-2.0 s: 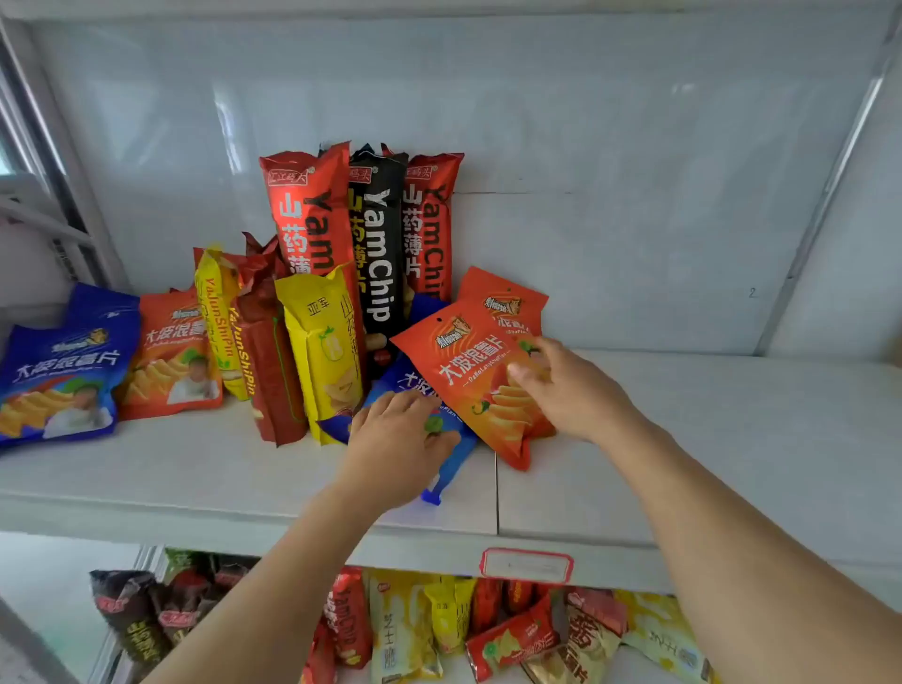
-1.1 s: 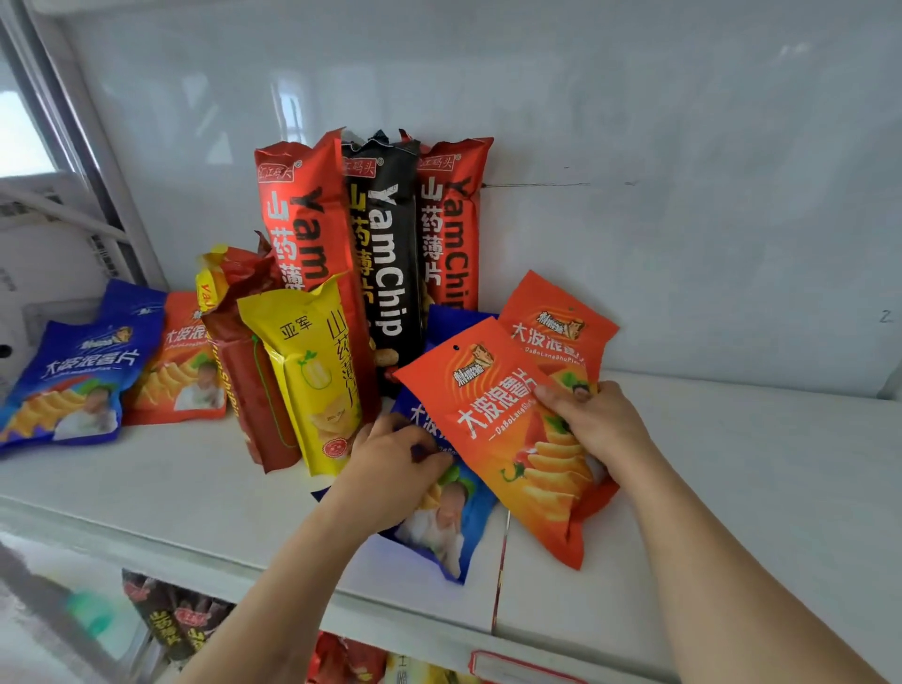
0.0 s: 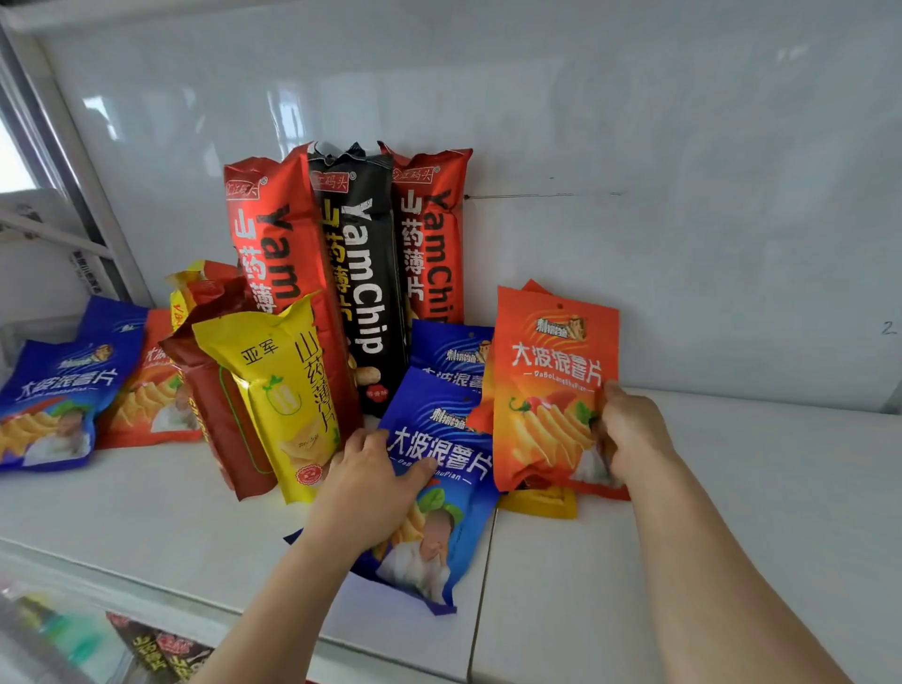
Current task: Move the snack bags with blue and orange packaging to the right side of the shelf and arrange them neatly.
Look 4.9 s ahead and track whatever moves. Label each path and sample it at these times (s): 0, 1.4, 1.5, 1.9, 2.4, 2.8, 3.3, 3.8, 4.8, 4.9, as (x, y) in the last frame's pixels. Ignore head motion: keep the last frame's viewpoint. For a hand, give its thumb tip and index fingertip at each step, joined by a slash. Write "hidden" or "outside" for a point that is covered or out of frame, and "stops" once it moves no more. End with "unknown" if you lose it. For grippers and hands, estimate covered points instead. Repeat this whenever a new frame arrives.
pair of blue chip bags: (434, 465) (452, 452) (455, 450) (454, 457) (457, 457) (454, 455) (463, 431) (458, 448) (732, 654) (805, 652)
pair of orange chip bags: (552, 395) (576, 400) (576, 400) (572, 403) (569, 406) (590, 400) (593, 409) (599, 408) outside outside
left hand: (434, 452)/(385, 424) (449, 397)/(431, 409) (464, 406)/(435, 410) (457, 402)/(446, 402) (467, 406)/(459, 415) (424, 398)/(424, 403) (439, 374)/(440, 386) (445, 413)/(441, 409) (674, 568)/(662, 562) (743, 563)/(725, 562)
right hand: (609, 379)/(589, 403) (597, 395)/(597, 406) (596, 395)/(597, 408) (592, 399)/(592, 410) (584, 400)/(585, 412) (610, 393)/(606, 404) (616, 399)/(612, 410) (621, 396)/(615, 410) outside outside

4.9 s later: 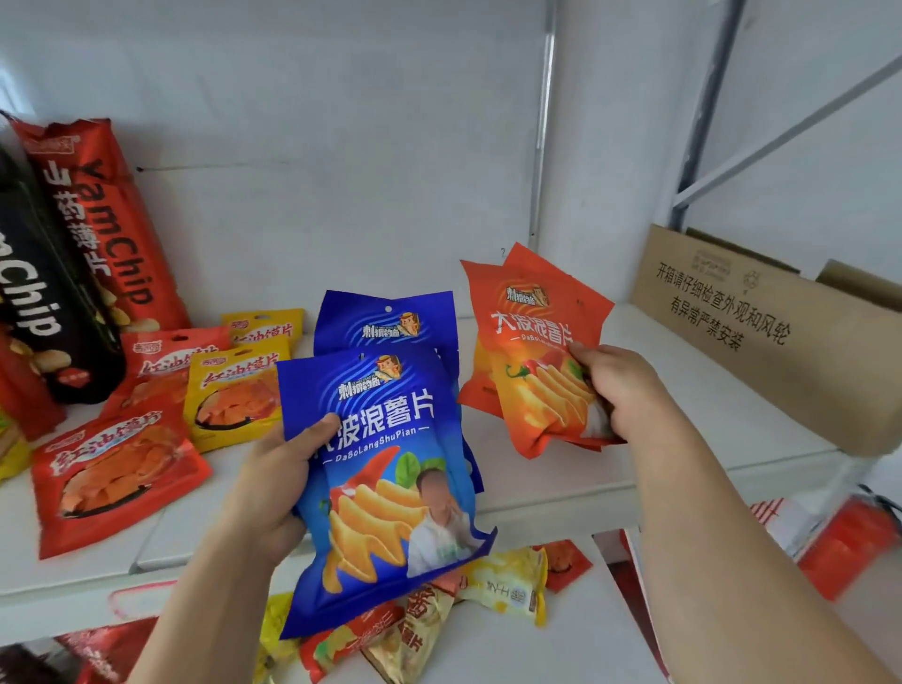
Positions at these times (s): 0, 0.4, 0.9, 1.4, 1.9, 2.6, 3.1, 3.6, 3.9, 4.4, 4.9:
pair of blue chip bags: (383, 454) (526, 393) (548, 348) stops
pair of orange chip bags: (538, 353) (615, 314) (638, 327) (652, 327) stops
left hand: (342, 411)/(346, 418) (488, 363)/(485, 372) (514, 321)/(513, 332) (481, 331)/(463, 326) (212, 506)/(208, 507) outside outside outside outside outside outside
right hand: (564, 341)/(561, 356) (641, 299)/(638, 318) (655, 265)/(648, 270) (544, 320)/(538, 322) (301, 438)/(302, 433) outside outside outside outside outside outside

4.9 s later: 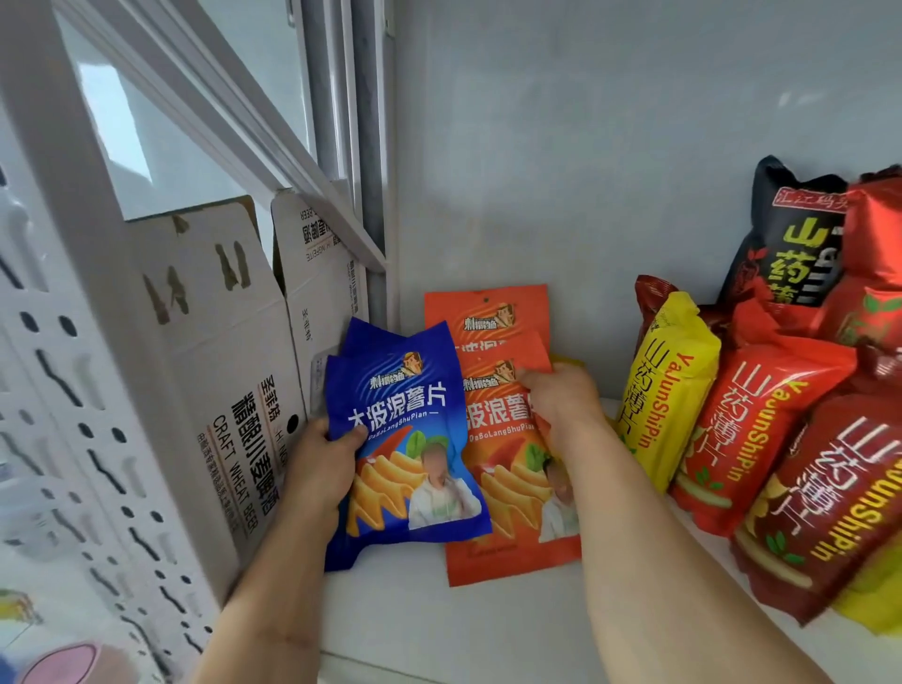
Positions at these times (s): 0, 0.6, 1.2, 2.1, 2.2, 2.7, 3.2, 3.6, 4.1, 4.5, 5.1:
pair of blue chip bags: (404, 440) (425, 503) outside outside outside outside outside outside outside outside outside
pair of orange chip bags: (505, 434) (524, 405) (673, 615) outside outside outside outside outside outside outside outside
left hand: (362, 424)/(361, 421) (377, 481)/(389, 472) outside outside outside outside outside outside outside outside outside
right hand: (509, 367)/(516, 376) (547, 346)/(543, 357) (719, 487)/(704, 500) outside outside outside outside outside outside outside outside

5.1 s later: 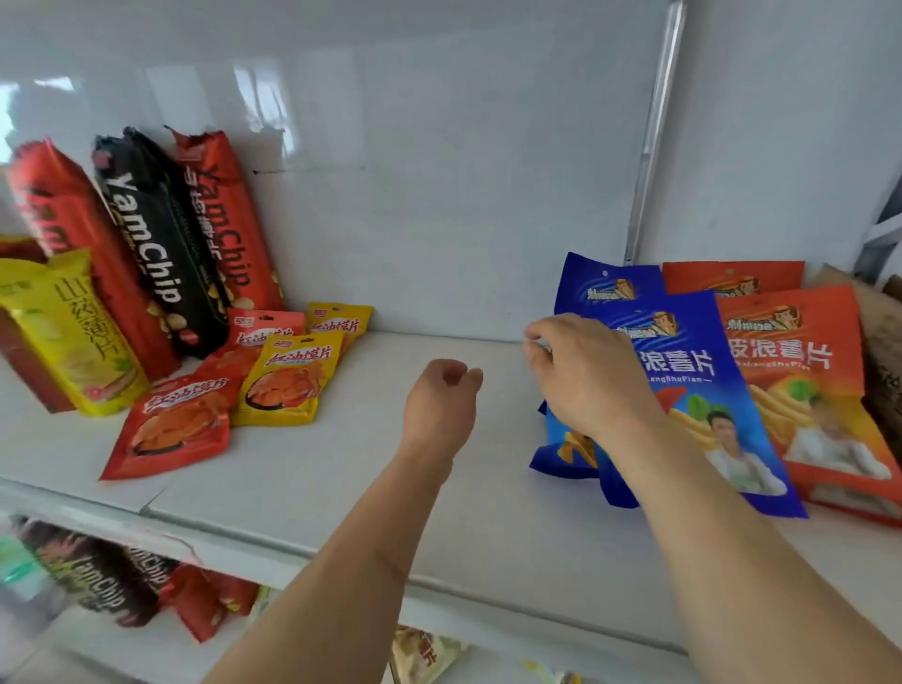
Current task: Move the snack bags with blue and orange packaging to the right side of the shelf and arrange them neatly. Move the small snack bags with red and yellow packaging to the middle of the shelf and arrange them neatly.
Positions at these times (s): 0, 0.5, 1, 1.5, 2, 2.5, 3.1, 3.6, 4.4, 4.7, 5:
pair of small red snack packets: (190, 399) (190, 399) (190, 399) (229, 374) (245, 375) (245, 380) (279, 387) (384, 390) (419, 372) stops
pair of small yellow snack packets: (299, 367) (299, 367) (299, 367) (317, 359) (330, 364) (341, 374) (416, 373) (490, 365) (475, 368) stops
left hand: (470, 367)/(464, 366) (209, 396)/(206, 381) (178, 395)/(131, 387) (219, 375)/(190, 362) (236, 373)/(216, 368) (232, 364)/(231, 359) (250, 360)/(266, 364) (354, 357)/(365, 363) (222, 405)/(221, 404) (62, 455)/(53, 457) outside
right hand: (531, 336)/(528, 333) (318, 385)/(345, 371) (306, 349)/(351, 363) (332, 328)/(344, 336) (339, 338)/(339, 344) (343, 341)/(337, 348) (430, 338)/(422, 349) (507, 322)/(516, 336) (277, 395)/(288, 396) (115, 429)/(141, 426) outside

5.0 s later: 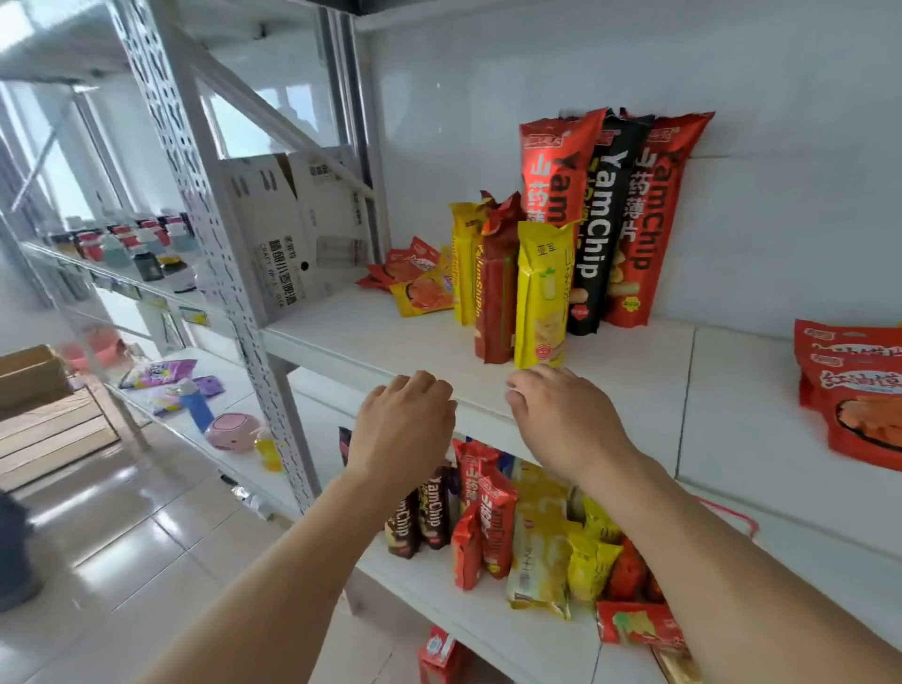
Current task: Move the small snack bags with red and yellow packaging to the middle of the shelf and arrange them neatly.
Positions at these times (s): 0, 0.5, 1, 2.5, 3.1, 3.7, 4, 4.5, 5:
pair of small red snack packets: (399, 268) (399, 268) (399, 268) (384, 287) (349, 303) (331, 358) (340, 402) (477, 471) (648, 454)
pair of small yellow snack packets: (427, 286) (427, 286) (427, 286) (417, 294) (401, 304) (428, 350) (469, 408) (680, 477) outside
left hand: (446, 398)/(439, 401) (347, 339)/(346, 338) (353, 275)/(348, 269) (389, 271)/(386, 276) (345, 293)/(359, 296) (305, 357)/(323, 346) (308, 390)/(332, 383) (443, 450)/(467, 444) (616, 438)/(628, 432)
right hand: (512, 385)/(509, 387) (390, 320)/(411, 312) (396, 280)/(436, 289) (426, 279)/(453, 283) (411, 294)/(410, 292) (421, 333)/(432, 336) (445, 390)/(459, 390) (672, 472)/(677, 472) outside

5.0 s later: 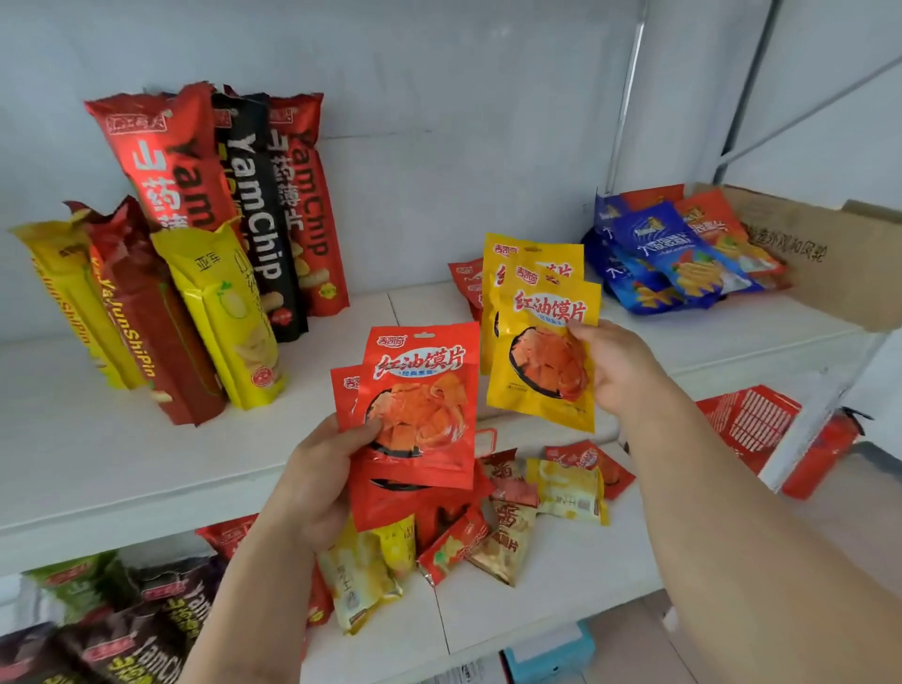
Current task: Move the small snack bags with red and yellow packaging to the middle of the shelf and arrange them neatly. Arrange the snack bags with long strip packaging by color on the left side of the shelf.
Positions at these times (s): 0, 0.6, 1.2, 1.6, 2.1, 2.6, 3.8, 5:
pair of small red snack packets: (411, 420) (453, 314) (491, 292) (500, 285) (500, 285) (500, 285) (500, 285) hidden
pair of small yellow snack packets: (541, 334) (530, 281) (540, 297) (568, 282) (568, 282) (568, 282) (568, 282) hidden
long dark red yam chip bag: (155, 324) (155, 324) (155, 324) (155, 324) (155, 324) (155, 324) (152, 342) outside
long yellow yam chip bag: (223, 316) (223, 316) (223, 316) (223, 316) (223, 316) (223, 316) (231, 328) outside
left hand: (382, 424)/(388, 412) (433, 315)/(430, 310) (481, 281)/(457, 292) (467, 282)/(440, 284) (400, 337)/(389, 335) (245, 379)/(242, 383) (155, 394)/(148, 342) outside
right hand: (561, 323)/(558, 323) (546, 260)/(546, 260) (559, 246)/(556, 240) (529, 270)/(522, 270) (446, 319)/(441, 317) (310, 346)/(307, 327) (211, 387)/(248, 344) outside

